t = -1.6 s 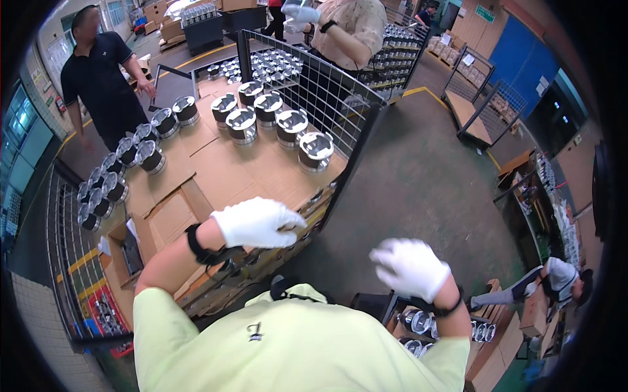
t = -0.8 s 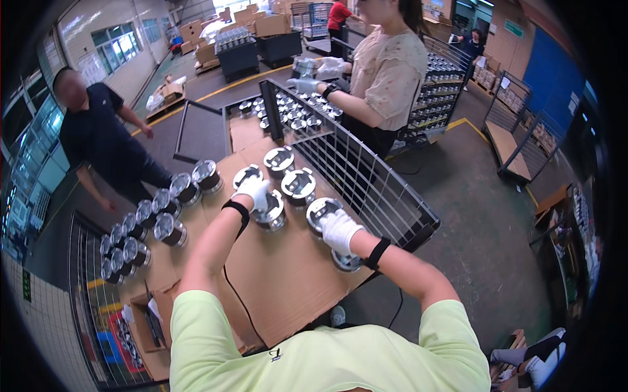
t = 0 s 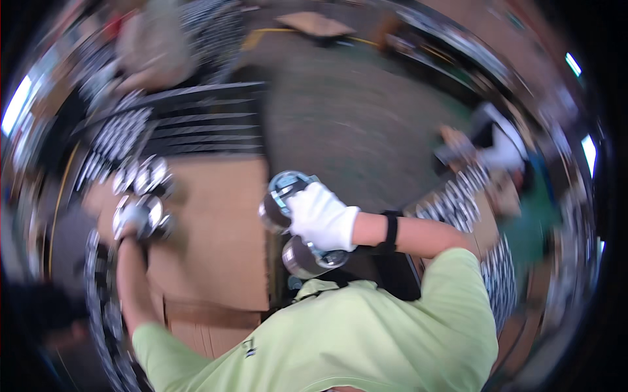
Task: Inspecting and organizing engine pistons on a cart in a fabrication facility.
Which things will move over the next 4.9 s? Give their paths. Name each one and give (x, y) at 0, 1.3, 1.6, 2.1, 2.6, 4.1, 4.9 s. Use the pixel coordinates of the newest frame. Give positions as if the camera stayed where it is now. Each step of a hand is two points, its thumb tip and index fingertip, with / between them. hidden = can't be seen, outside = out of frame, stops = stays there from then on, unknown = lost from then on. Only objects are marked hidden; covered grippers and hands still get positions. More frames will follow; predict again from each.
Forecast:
pair of metal pistons: (302, 225) (464, 238) (462, 242) (466, 240) (466, 240) (466, 240) hidden
pair of metal pistons: (140, 218) (472, 198) (495, 189) (502, 198) (483, 213) (491, 217) hidden
left hand: (134, 230)/(132, 228) (446, 197)/(454, 194) (476, 185)/(479, 186) (491, 197)/(492, 198) (472, 217)/(473, 217) (471, 231)/(462, 230) (262, 309)/(255, 299)
right hand: (289, 227)/(289, 221) (461, 239)/(460, 238) (458, 243)/(458, 240) (472, 256)/(471, 256) (474, 279)/(473, 278) (462, 281)/(461, 279) (249, 245)/(245, 237)

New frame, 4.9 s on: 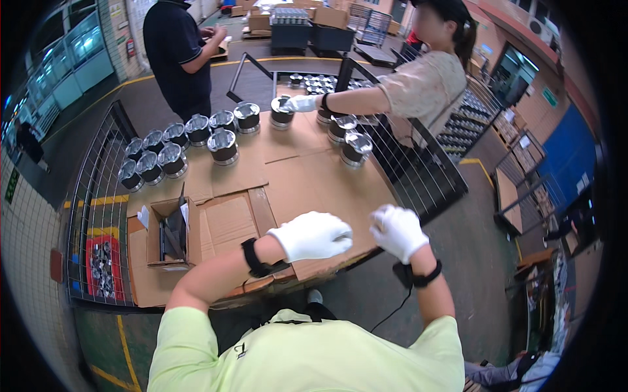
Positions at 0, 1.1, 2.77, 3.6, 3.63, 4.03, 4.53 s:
metal piston with dark skirt: (223, 146) (295, 179) (477, 304) (477, 306) (474, 306) (483, 316) (498, 321)
left hand: (347, 246)/(344, 241) (279, 167)/(280, 169) (432, 302)/(439, 297) (416, 264)/(435, 282) (414, 261)/(433, 275) (428, 273)/(438, 275) (452, 277)/(460, 259)
right hand: (375, 227)/(376, 223) (351, 236)/(347, 230) (453, 301)/(454, 290) (437, 316)/(449, 304) (430, 319)/(448, 305) (415, 321)/(455, 300) (468, 322)/(432, 292)

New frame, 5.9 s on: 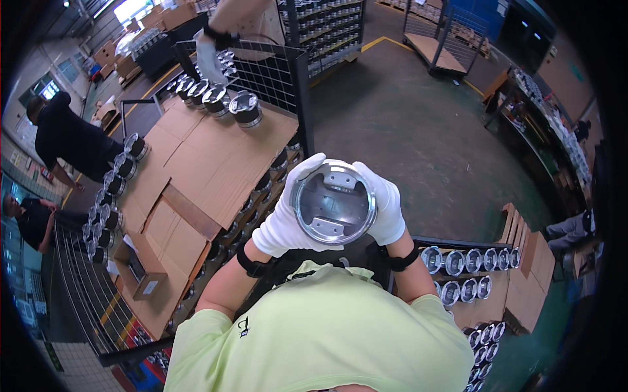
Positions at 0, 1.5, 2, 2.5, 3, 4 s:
pair of metal pistons: hidden (261, 117) (262, 120) (277, 138) (450, 267) (471, 313)
pair of metal pistons: (208, 98) (202, 89) (211, 98) (215, 100) (217, 140) (502, 242)
left hand: (338, 252)/(319, 156) (218, 94)/(214, 91) (221, 101)/(216, 95) (222, 100)/(215, 101) (229, 129)/(225, 128) (485, 233)/(491, 233)
right hand: (346, 199)/(355, 166) (268, 122)/(265, 121) (263, 120)/(260, 117) (271, 138)/(271, 134) (447, 264)/(452, 259) (475, 306)/(475, 306)

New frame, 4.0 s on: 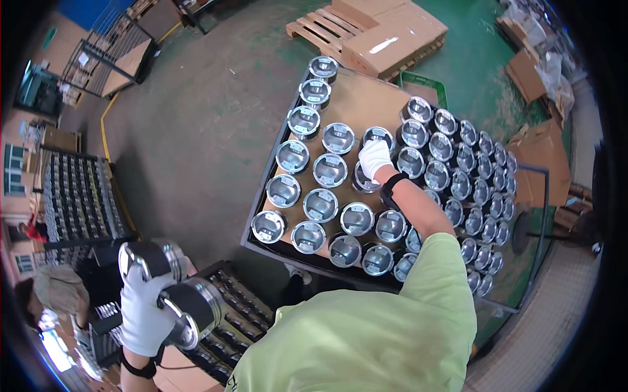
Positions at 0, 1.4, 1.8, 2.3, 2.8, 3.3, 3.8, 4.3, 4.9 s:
pair of metal pistons: (172, 292) (378, 108) (379, 108) (390, 126) stops
pair of metal pistons: hidden hidden hidden hidden (127, 365) (127, 365) (131, 369) (126, 363) outside
left hand: (166, 306)/(167, 288) (375, 114)/(378, 113) (378, 118)/(384, 116) (328, 178)/(339, 159) outside/(198, 388) outside outside outside outside
right hand: (363, 155)/(365, 152) (429, 234)/(430, 229) (426, 237)/(426, 232) (398, 246)/(397, 236) (230, 345)/(218, 339) outside/(136, 391) (130, 365)/(130, 367) (125, 362)/(123, 362) outside

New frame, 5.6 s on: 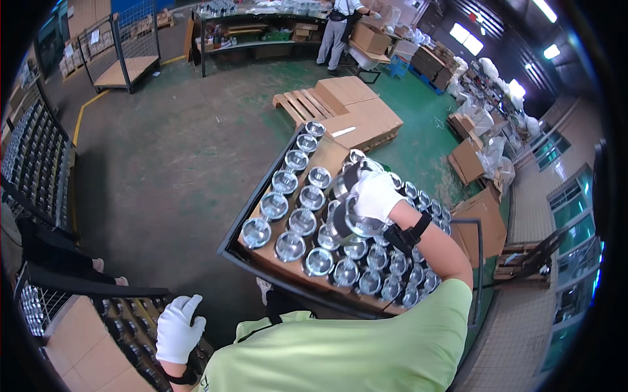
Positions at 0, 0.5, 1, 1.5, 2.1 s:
pair of metal pistons: (355, 201) (345, 136) (327, 158) (324, 157) (334, 155)
left hand: (199, 321)/(196, 300) (200, 311)/(193, 296) (198, 316)/(188, 301) (204, 313)/(193, 296) (214, 327)/(199, 312)
right hand: (358, 201)/(360, 198) (344, 135)/(346, 133) (325, 159)/(326, 158) (323, 160)/(322, 158) (306, 140)/(306, 137)

